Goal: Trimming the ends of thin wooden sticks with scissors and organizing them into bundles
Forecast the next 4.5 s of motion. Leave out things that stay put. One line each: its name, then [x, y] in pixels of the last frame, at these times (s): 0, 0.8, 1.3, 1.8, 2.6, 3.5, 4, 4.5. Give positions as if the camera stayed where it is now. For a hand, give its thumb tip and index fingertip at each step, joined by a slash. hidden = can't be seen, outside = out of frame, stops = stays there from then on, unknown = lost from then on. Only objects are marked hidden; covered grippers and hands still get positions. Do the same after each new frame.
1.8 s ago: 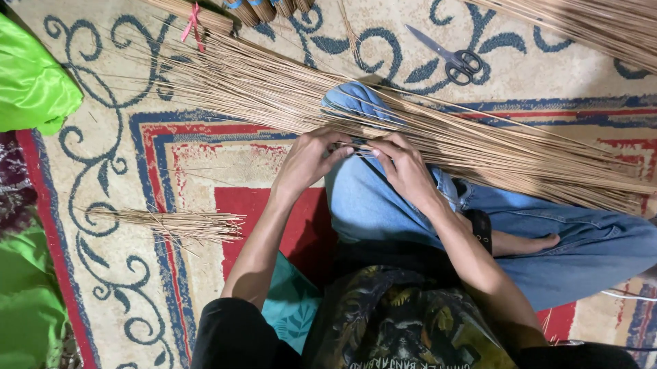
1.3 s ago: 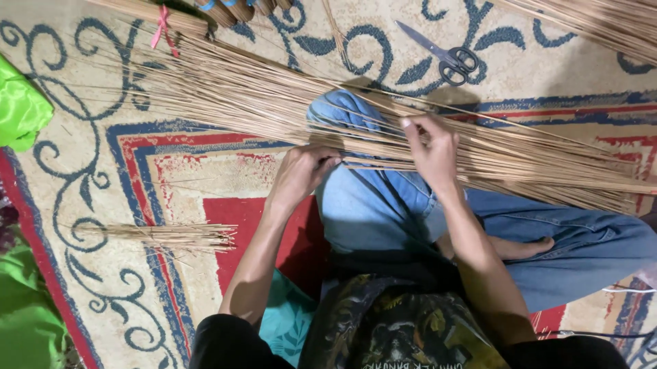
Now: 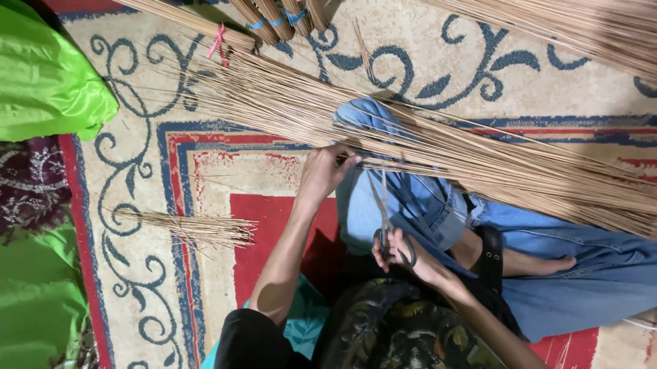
black-handled scissors: [386, 223] [365, 191] [363, 195] [375, 189] [446, 64] stops
long stick bundle with pink tie: [503, 187] [508, 188] [504, 184] [497, 172] stops
pinch of short stick tips: hidden hidden [354, 161] [324, 143] [332, 45] [354, 51] [361, 49] hidden
left hand: [357, 160]/[355, 157] [358, 164]/[357, 163] [357, 163]/[357, 164] [322, 144]/[324, 143] [334, 44]/[334, 47] [346, 53]/[349, 55] [354, 50]/[359, 46] [335, 46]/[340, 42]
right hand: [399, 229]/[374, 249] [365, 196]/[350, 216] [360, 203]/[352, 217] [364, 205]/[361, 215] [444, 66]/[447, 64] [374, 65]/[377, 43] [373, 58]/[368, 37] [368, 83]/[363, 50]

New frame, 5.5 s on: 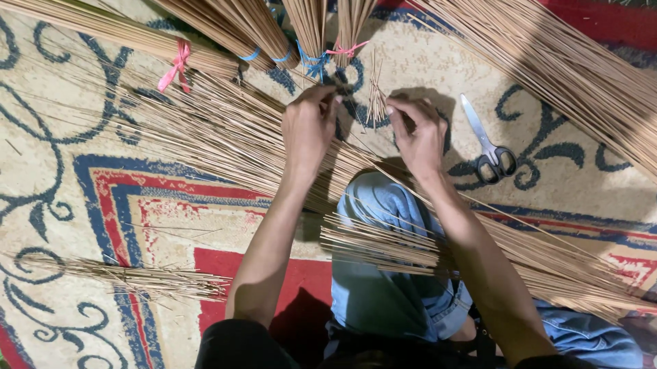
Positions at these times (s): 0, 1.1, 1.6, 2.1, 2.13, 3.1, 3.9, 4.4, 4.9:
left hand: [340, 102]/[339, 94] [296, 96]/[291, 80] [293, 88]/[304, 77] [275, 89]/[297, 78] [281, 90]/[302, 81] [310, 76]/[301, 86] [355, 111]/[357, 109] [353, 111]/[345, 114] [323, 134]/[321, 133]
right hand: [390, 109]/[387, 101] [335, 116]/[340, 107] [361, 128]/[361, 127] [407, 90]/[409, 92] [401, 90]/[403, 90] [343, 113]/[347, 111] [390, 120]/[382, 95] [372, 122]/[379, 86] [396, 168]/[396, 153]

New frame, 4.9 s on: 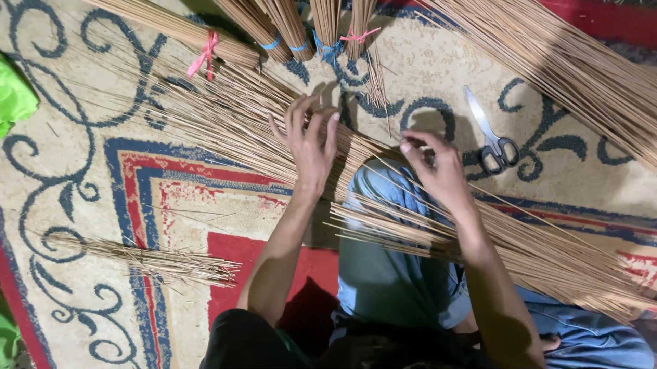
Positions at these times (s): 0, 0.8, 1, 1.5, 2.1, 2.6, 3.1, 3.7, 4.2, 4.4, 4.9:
black-handled scissors: [491, 138] [491, 138] [491, 138] [491, 138] [491, 138] [491, 138] [491, 138] [491, 138] [491, 138] [491, 138] [482, 152]
long stick bundle with pink tie: [503, 263] [518, 302] [523, 301] [530, 311] [525, 308] [520, 305] [521, 310] [519, 305] [521, 294] [525, 299] [553, 293]
left hand: [335, 117]/[333, 116] [396, 295]/[376, 260] [388, 289]/[410, 261] [375, 257]/[375, 239] [378, 261]/[378, 247] [371, 255]/[373, 254] [377, 274]/[378, 275] [382, 277]/[372, 272] [377, 270]/[371, 269] [380, 267]/[376, 265] [387, 254]/[386, 253]
right hand: [402, 150]/[402, 136] [409, 264]/[422, 236] [408, 264]/[418, 241] [412, 287]/[422, 267] [402, 280]/[415, 267] [402, 275]/[405, 270] [398, 282]/[397, 276] [402, 285]/[398, 281] [407, 275]/[408, 272] [463, 219]/[461, 216] [495, 182]/[513, 164]

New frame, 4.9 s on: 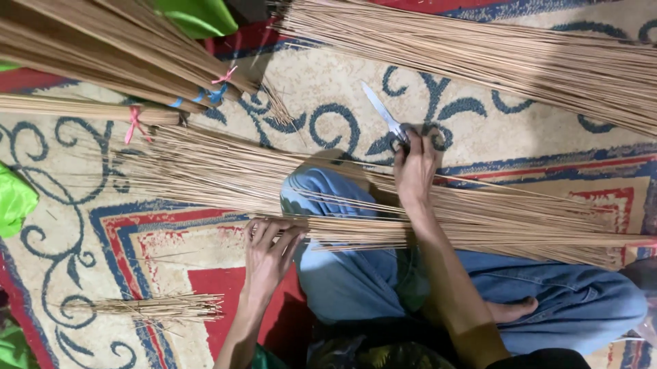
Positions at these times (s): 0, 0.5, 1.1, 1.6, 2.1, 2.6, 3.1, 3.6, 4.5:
black-handled scissors: [396, 128] [375, 187] [331, 292] [319, 274] [321, 275] [342, 318] [330, 302] [357, 118] [357, 102]
long stick bundle with pink tie: [483, 237] [458, 234] [457, 234] [462, 234] [462, 233] [446, 230] stops
pinch of short stick tips: hidden hidden hidden hidden [300, 262] [249, 251] [223, 229] [248, 172] [262, 96]
left hand: [303, 235]/[302, 234] [304, 242]/[298, 242] [297, 253]/[296, 252] [299, 262]/[298, 260] [299, 265]/[299, 263] [246, 255]/[248, 252] [219, 235]/[222, 231] [246, 176]/[248, 174] [262, 99]/[263, 96]
right hand: [400, 149]/[407, 129] [365, 219]/[368, 206] [339, 307]/[323, 312] [319, 289]/[307, 296] [314, 296]/[316, 305] [343, 362]/[332, 344] [328, 341]/[330, 330] [350, 158]/[351, 152] [284, 106]/[281, 95]

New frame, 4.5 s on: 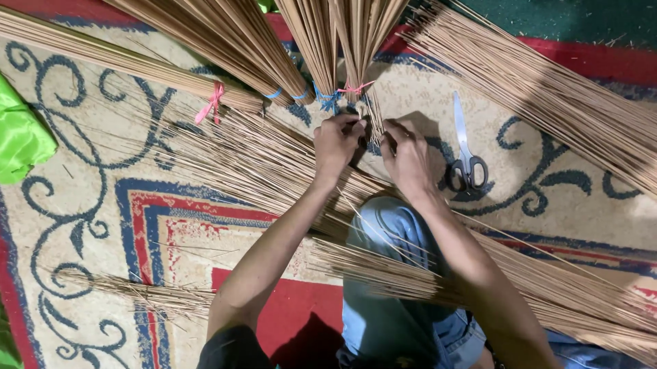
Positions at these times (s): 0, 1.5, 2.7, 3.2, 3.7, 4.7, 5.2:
long stick bundle with pink tie: [493, 306] [560, 339] [573, 357] [568, 368] [545, 355] [534, 360] [534, 360]
left hand: [363, 126]/[363, 122] [433, 336]/[422, 316] [486, 332]/[480, 330] [512, 344]/[511, 333] [504, 355]/[507, 340] [460, 293]/[458, 284] [452, 186]/[447, 181]
right hand: [384, 139]/[383, 126] [495, 345]/[505, 333] [532, 360]/[536, 349] outside/[549, 359] outside/[539, 355] [486, 289]/[488, 278] [467, 186]/[479, 175]

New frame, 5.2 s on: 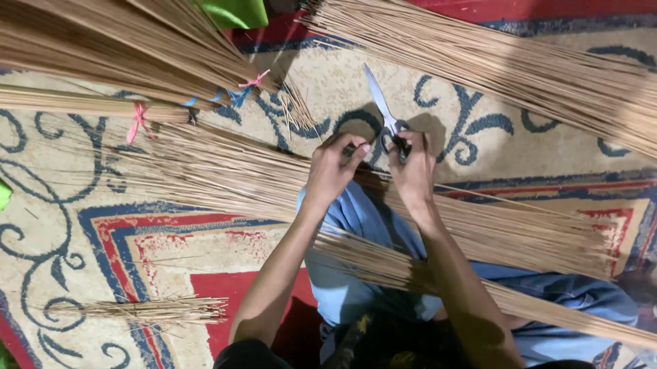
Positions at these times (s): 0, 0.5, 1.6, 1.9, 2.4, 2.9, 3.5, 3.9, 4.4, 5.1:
black-handled scissors: [390, 122] [382, 157] [382, 324] [376, 362] [358, 351] [356, 316] stops
long stick bundle with pink tie: [488, 293] [488, 293] [490, 280] [495, 295] [497, 300] [494, 298] [493, 297] [489, 291] [487, 288] [483, 287]
left hand: [368, 147]/[364, 143] [354, 174]/[352, 167] [343, 289]/[342, 287] [341, 312]/[339, 308] [342, 328]/[343, 325] [343, 325]/[344, 320] [344, 324]/[346, 319] [346, 319]/[350, 315] stops
right hand: [393, 145]/[402, 132] [378, 184]/[388, 170] [397, 358]/[380, 347] outside outside [358, 349]/[354, 339] [347, 348]/[353, 345] [346, 343]/[352, 342] [355, 346]/[355, 340] [354, 347]/[354, 341]

